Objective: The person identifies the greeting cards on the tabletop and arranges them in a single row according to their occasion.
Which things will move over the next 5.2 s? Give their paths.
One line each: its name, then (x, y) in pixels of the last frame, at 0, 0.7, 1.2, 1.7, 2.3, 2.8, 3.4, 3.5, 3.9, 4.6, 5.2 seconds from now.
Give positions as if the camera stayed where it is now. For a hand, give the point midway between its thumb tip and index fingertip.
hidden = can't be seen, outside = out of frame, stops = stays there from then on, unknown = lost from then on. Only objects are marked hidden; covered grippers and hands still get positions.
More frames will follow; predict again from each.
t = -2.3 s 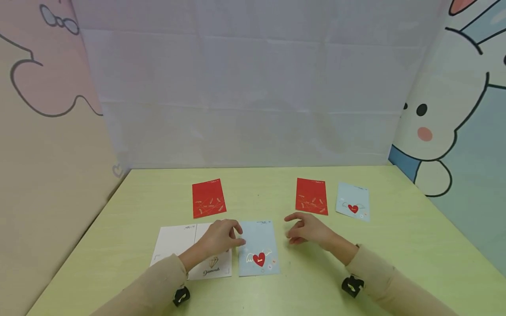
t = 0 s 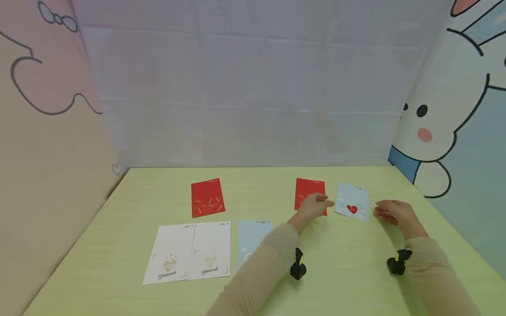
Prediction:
light blue card with red heart: (352, 202) (352, 202) (352, 202) (353, 202) (350, 205) (352, 206) (351, 205) (350, 205) (341, 206) (325, 210) (310, 221)
left hand: (330, 201) (342, 207) (340, 206) (343, 207) (345, 210) (343, 210) (339, 210) (337, 211) (328, 213) (311, 212) (294, 224)
right hand: (376, 204) (377, 206) (376, 206) (374, 207) (369, 210) (367, 209) (361, 208) (360, 207) (354, 208) (339, 210) (324, 218)

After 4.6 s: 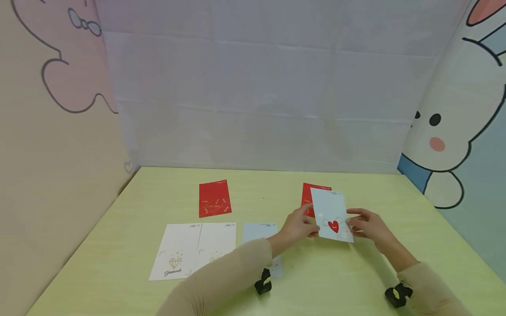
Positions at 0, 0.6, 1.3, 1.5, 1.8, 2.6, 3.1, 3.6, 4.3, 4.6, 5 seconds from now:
light blue card with red heart: (331, 215) (317, 225) (303, 238) (301, 243) (300, 246) (299, 249) stops
left hand: (317, 216) (300, 227) (285, 244) (282, 248) (282, 253) (281, 253) (281, 251) (290, 222) (291, 197) stops
right hand: (346, 216) (331, 223) (318, 236) (316, 240) (315, 242) (313, 247) (314, 245) (331, 215) (346, 201) stops

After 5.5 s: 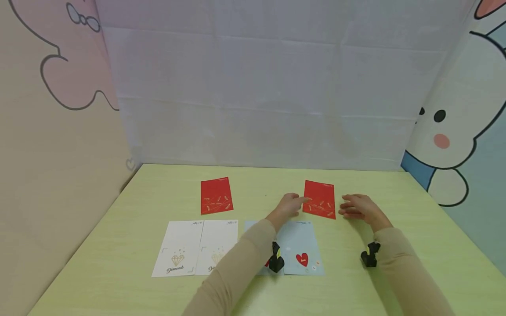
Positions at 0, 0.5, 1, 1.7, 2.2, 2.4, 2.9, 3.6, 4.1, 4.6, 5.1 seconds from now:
red card with gold pattern: (319, 199) (321, 199) (319, 199) (326, 199) (333, 203) (336, 205) (345, 211) (357, 234) (354, 245) (352, 248) (351, 250)
left hand: (302, 197) (304, 198) (308, 199) (314, 201) (319, 204) (321, 205) (329, 211) (338, 234) (340, 249) (339, 256) (338, 256)
right hand: (343, 197) (342, 199) (340, 201) (338, 204) (346, 205) (349, 205) (358, 209) (371, 230) (367, 241) (364, 244) (364, 246)

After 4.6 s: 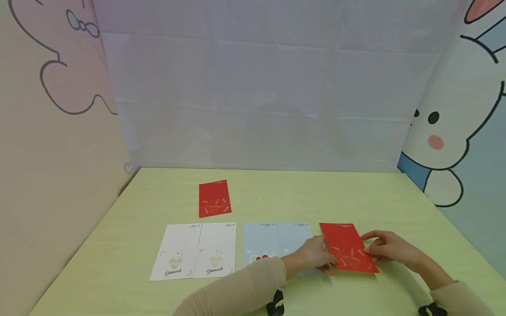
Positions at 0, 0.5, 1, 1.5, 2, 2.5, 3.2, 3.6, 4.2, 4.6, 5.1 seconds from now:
left hand: (336, 256) (336, 257) (338, 255) (335, 254) (329, 248) (282, 228) (224, 203) (199, 195) (185, 194) (183, 195) (189, 197)
right hand: (362, 245) (361, 246) (361, 247) (362, 247) (361, 230) (346, 210) (318, 201) (308, 191) (292, 183) (274, 182) (253, 189)

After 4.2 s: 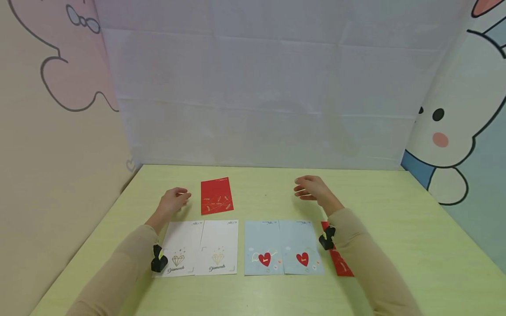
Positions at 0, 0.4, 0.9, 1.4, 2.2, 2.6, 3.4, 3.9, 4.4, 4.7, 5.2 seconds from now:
red card with gold pattern: (217, 196) (217, 196) (217, 196) (216, 196) (219, 194) (225, 193) (240, 192) (249, 192) (261, 193) (273, 195) (294, 199)
left hand: (187, 192) (185, 193) (191, 194) (196, 195) (201, 196) (208, 194) (221, 191) (230, 190) (241, 192) (253, 193) (275, 196)
right hand: (295, 181) (277, 180) (255, 187) (238, 194) (235, 197) (240, 196) (252, 193) (260, 194) (273, 196) (285, 198) (306, 203)

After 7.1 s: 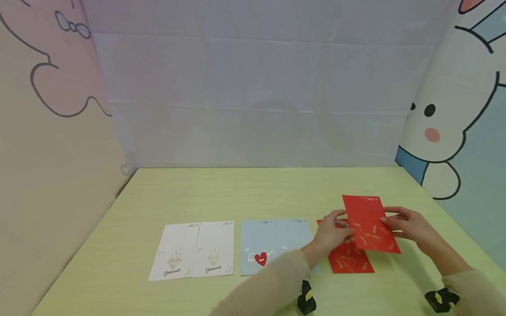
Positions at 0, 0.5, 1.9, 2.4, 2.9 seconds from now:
red card with gold pattern: (370, 224) (384, 234) (386, 243) (384, 244) (383, 245)
left hand: (350, 220) (366, 228) (371, 242) (373, 247) (369, 247)
right hand: (382, 214) (394, 224) (394, 233) (391, 234) (390, 233)

